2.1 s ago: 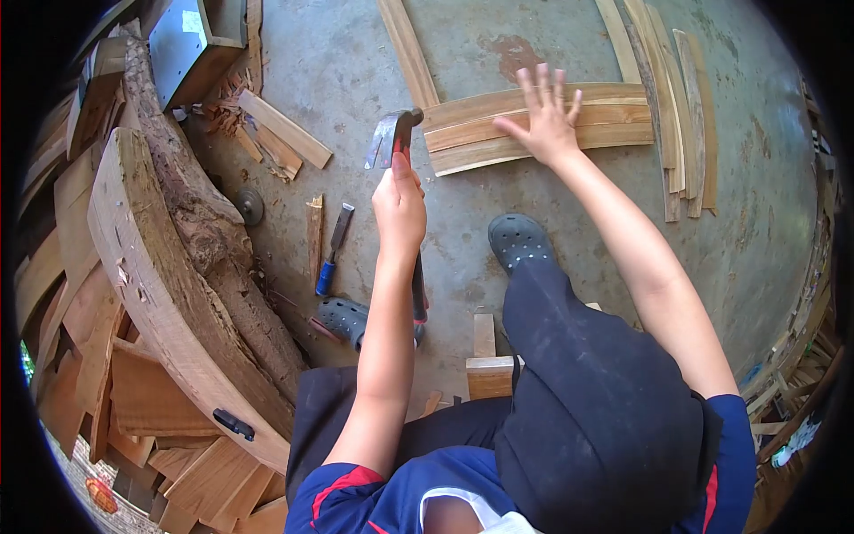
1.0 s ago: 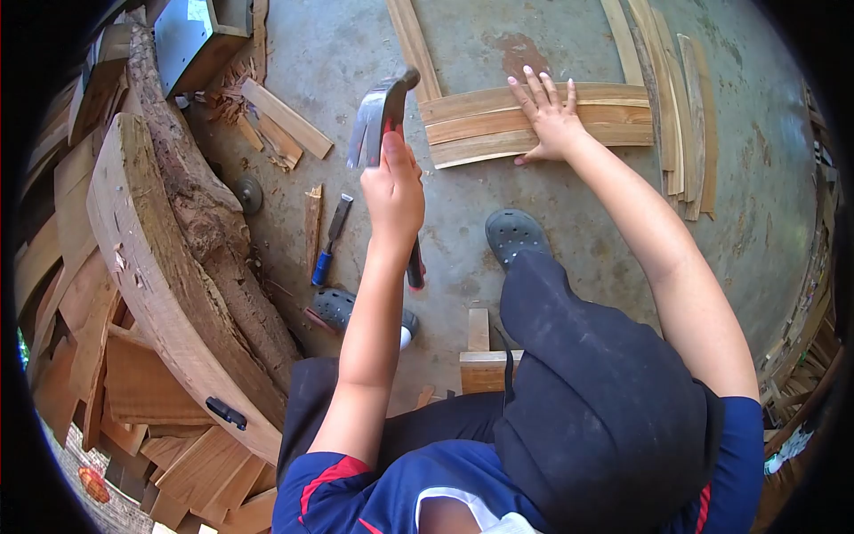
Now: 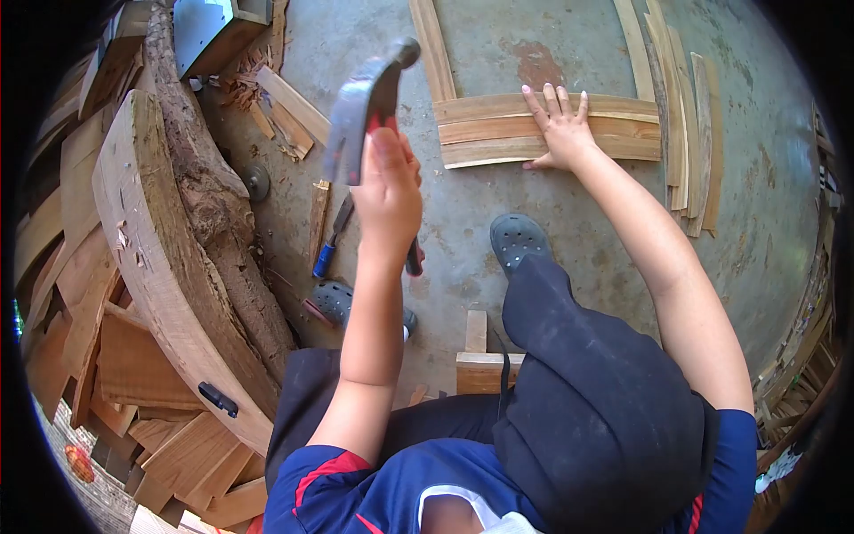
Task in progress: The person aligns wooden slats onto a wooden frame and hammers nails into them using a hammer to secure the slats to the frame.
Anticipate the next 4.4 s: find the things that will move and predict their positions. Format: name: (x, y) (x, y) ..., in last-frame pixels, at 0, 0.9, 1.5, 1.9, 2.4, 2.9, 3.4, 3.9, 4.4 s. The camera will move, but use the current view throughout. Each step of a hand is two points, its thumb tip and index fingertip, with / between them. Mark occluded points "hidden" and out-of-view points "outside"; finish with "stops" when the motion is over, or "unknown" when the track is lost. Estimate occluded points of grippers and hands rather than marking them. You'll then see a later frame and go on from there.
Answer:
claw hammer with red and black handle: (380, 140) (404, 218) stops
short loose wooden slat: (296, 104) (296, 104) (337, 63) (381, 30) (382, 49) stops
wooden frame with slats: (542, 77) (542, 77) (542, 77) (542, 77) (542, 77) (542, 77) (542, 77) (542, 77) (534, 57)
left hand: (380, 125)/(412, 153) (396, 195)/(383, 196) (353, 108)/(325, 100) (363, 80)/(355, 56) (387, 93)/(379, 74) (439, 99)/(430, 93) (446, 101)/(437, 109) (446, 101)/(439, 110) (446, 101)/(440, 100)

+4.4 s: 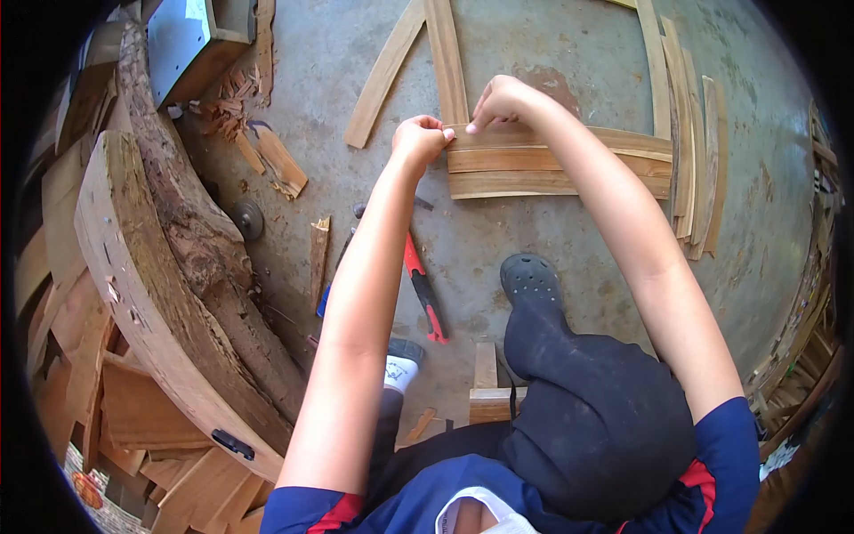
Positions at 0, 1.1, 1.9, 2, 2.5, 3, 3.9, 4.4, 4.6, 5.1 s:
claw hammer with red and black handle: (412, 258) (412, 258) (412, 258) (412, 258) (412, 258) (412, 258) (421, 250) (425, 234) (409, 238) (390, 249)
short loose wooden slat: (383, 69) (383, 69) (383, 69) (383, 69) (437, 65) stops
wooden frame with slats: (555, 93) (544, 136) (557, 149) (549, 138) (536, 111) (537, 111) (541, 120) stops
left hand: (454, 133)/(446, 132) (486, 180)/(483, 179) (501, 202)/(492, 200) (425, 138)/(413, 132) (381, 105)/(378, 82) (387, 213)/(373, 213) (437, 246)/(425, 249) (438, 226)/(423, 224) (430, 240)/(419, 238) (399, 237)/(390, 243)
right hand: (482, 140)/(485, 122) (497, 162)/(489, 149) (518, 179)/(491, 153) (495, 177)/(477, 159) (444, 164)/(453, 154) (442, 162)/(463, 129) (455, 155)/(456, 150) (455, 158)/(456, 153) (455, 156)/(456, 151) (457, 165)/(460, 151)

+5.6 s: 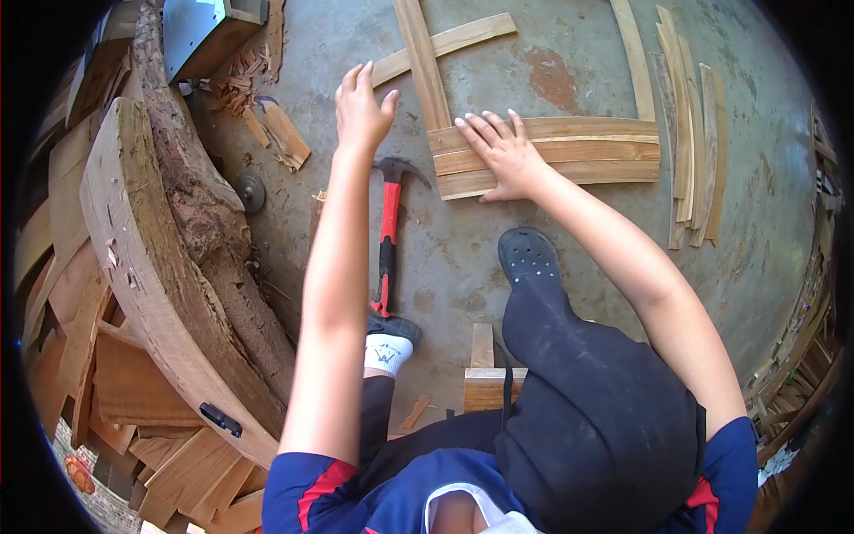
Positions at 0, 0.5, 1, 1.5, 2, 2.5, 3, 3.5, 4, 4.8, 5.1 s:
claw hammer with red and black handle: (388, 224) (388, 224) (388, 224) (388, 224) (388, 224) (387, 203) (423, 188) stops
short loose wooden slat: (439, 45) (454, 88) (457, 112) (473, 132) (468, 128) stops
left hand: (389, 90)/(370, 62) (380, 93)/(399, 68) (401, 123)/(420, 99) (431, 139)/(433, 110) (404, 203)/(363, 195) (394, 190)/(390, 198) (436, 176)/(421, 176) (438, 187)/(423, 177) stops
right hand: (489, 198)/(461, 121) (489, 178)/(466, 99) (491, 168)/(470, 92) (492, 176)/(469, 101) unknown

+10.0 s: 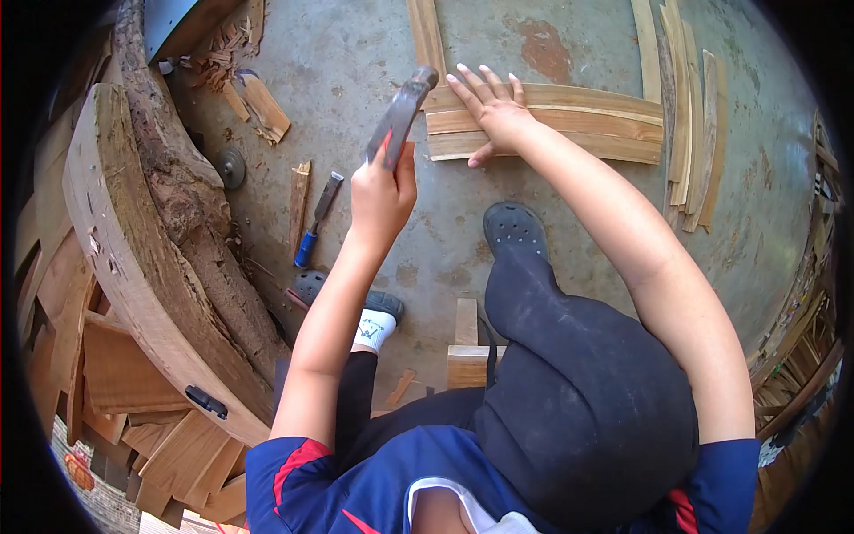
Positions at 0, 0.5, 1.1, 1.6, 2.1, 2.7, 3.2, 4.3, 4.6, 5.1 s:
claw hammer with red and black handle: (391, 150) (387, 140) (395, 149) (401, 152) (402, 153) (398, 146) (398, 146) (343, 133) (351, 64) (365, 106)
left hand: (413, 145)/(396, 134) (402, 136)/(382, 128) (412, 148)/(395, 145) (418, 142)/(399, 145) (423, 143)/(403, 142) (418, 140)/(400, 140) (412, 138)/(399, 138) (381, 147)/(351, 132) (398, 81)/(361, 71) (397, 123)/(366, 95)

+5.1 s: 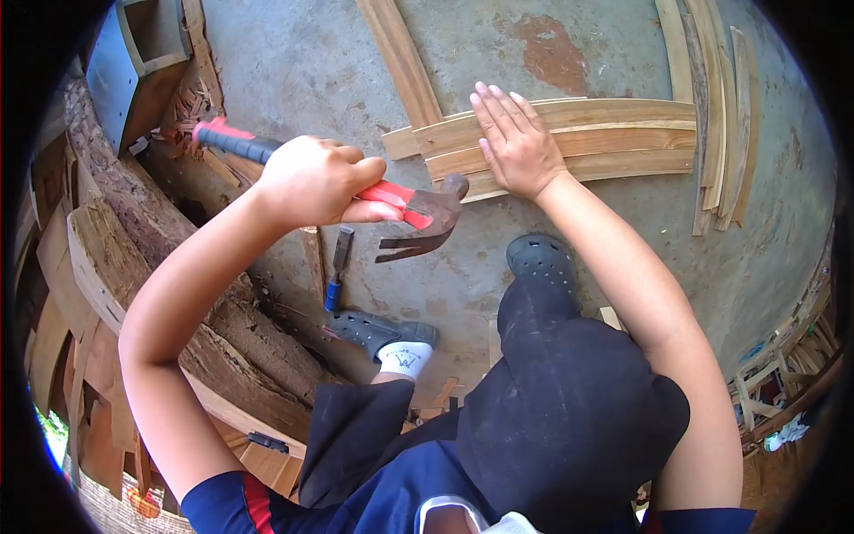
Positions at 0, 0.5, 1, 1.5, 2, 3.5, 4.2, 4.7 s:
claw hammer with red and black handle: (350, 187) (319, 149) (332, 160) (341, 203) (326, 164) (343, 188) (330, 187) (357, 218)
left hand: (390, 204)/(349, 169) (378, 167)/(334, 151) (365, 158)/(335, 154) (383, 213)/(347, 194) (361, 166)/(338, 162) (378, 189)/(354, 183) (367, 183)/(340, 184) (382, 211)/(359, 200)

